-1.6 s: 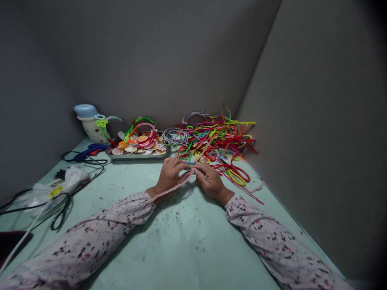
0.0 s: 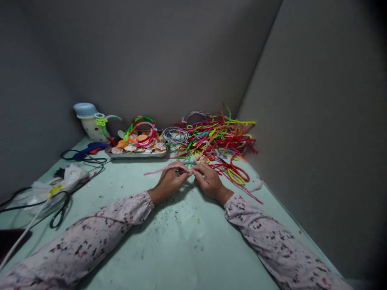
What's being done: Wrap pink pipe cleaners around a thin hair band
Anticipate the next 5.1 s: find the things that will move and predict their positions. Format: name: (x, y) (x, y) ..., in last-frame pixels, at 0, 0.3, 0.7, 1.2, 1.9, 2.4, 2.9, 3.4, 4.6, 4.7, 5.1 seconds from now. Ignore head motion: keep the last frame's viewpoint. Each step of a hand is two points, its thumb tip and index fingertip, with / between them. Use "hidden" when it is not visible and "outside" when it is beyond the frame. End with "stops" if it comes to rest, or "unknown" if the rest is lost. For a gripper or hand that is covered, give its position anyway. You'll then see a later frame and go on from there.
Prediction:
left hand: (193, 172)/(191, 173) (192, 173)/(190, 174) (192, 172)/(191, 174) (191, 171)/(188, 174) (191, 171)/(187, 176) (188, 165)/(185, 173) (190, 167)/(187, 175) (193, 170)/(188, 177) (189, 167)/(186, 174) stops
right hand: (195, 173)/(190, 172) (194, 173)/(190, 173) (194, 173)/(190, 173) (194, 173)/(190, 174) (194, 174)/(191, 175) (203, 166)/(201, 165) (194, 168)/(193, 171) (194, 170)/(194, 172) (198, 168)/(200, 175) (198, 169)/(198, 167) (193, 172)/(190, 170)

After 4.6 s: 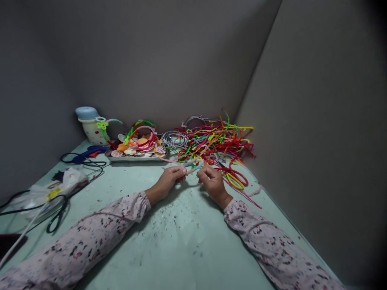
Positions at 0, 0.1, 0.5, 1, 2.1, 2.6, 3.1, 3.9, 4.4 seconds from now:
thin hair band wrapped with pink and pastel pipe cleaners: (192, 164) (191, 165) (189, 165) (190, 166) (190, 174) (192, 180) stops
left hand: (188, 171)/(185, 177) (188, 171)/(185, 178) (188, 173)/(185, 179) (188, 171)/(186, 178) (182, 167)/(180, 159) (180, 163)/(182, 162) (179, 163)/(183, 166) (177, 161)/(179, 164) (177, 161)/(179, 159)
right hand: (198, 171)/(199, 179) (197, 173)/(197, 171) (192, 176)/(189, 173) (192, 176)/(191, 175) (208, 161)/(204, 164) (206, 162)/(202, 164) stops

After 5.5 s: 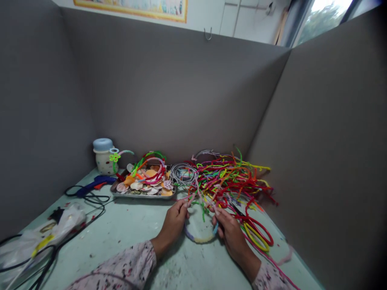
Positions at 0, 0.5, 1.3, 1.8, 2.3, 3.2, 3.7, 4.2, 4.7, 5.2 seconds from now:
left hand: (187, 203)/(189, 213) (188, 204)/(190, 212) (189, 204)/(192, 212) (190, 205)/(192, 212) (189, 205)/(191, 211) (188, 205)/(192, 210) (188, 205)/(191, 210) (189, 205)/(192, 212) (185, 207)/(183, 200) (204, 228)/(205, 209)
right hand: (215, 210)/(211, 211) (215, 210)/(210, 212) (214, 211)/(208, 211) (213, 210)/(207, 210) (213, 210)/(207, 210) (213, 211)/(208, 211) (213, 211)/(208, 211) (213, 211)/(207, 210) (214, 213)/(208, 211) (211, 219)/(205, 216)

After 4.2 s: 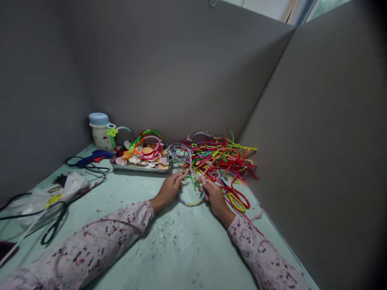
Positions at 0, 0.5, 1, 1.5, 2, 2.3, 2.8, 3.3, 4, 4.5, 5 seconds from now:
thin hair band wrapped with pink and pastel pipe cleaners: (191, 204) (190, 205) (194, 199) (191, 203) (193, 187) (193, 185) (193, 185) (192, 185) (192, 186) (192, 184) (199, 174)
left hand: (183, 177)/(185, 183) (179, 177)/(178, 172) (195, 192)/(197, 180) (196, 187)/(197, 186) (198, 190)/(197, 186) (199, 190)/(200, 187) (198, 190)/(200, 189) (196, 189)/(197, 189) (194, 189)/(196, 190) (195, 189)/(196, 189) (200, 181)/(199, 186)
right hand: (203, 182)/(199, 182) (204, 183)/(199, 182) (201, 187)/(196, 186) (200, 189)/(194, 187) (199, 192)/(194, 191) (200, 194)/(195, 194) (199, 193)/(195, 192) (199, 191)/(195, 190) (197, 192)/(194, 191) (198, 191)/(195, 191) (203, 185)/(200, 185)

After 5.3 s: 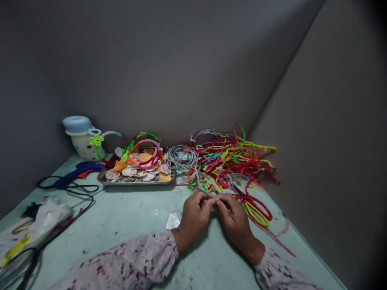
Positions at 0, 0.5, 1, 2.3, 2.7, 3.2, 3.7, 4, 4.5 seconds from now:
thin hair band wrapped with pink and pastel pipe cleaners: (209, 184) (210, 180) (213, 181) (218, 183) (217, 189) stops
left hand: (214, 200)/(213, 204) (212, 198)/(210, 204) (214, 198)/(212, 203) (220, 209)/(220, 212) (215, 203)/(221, 201) (214, 207)/(225, 193) (220, 217)/(234, 205) (214, 207)/(226, 195) (216, 200)/(220, 197)
right hand: (219, 202)/(215, 201) (217, 202)/(214, 200) (219, 201)/(215, 201) (236, 198)/(228, 197) (228, 203)/(220, 201) (230, 200)/(221, 200) (229, 198)/(222, 198) (227, 199)/(219, 199) (222, 202)/(214, 199)

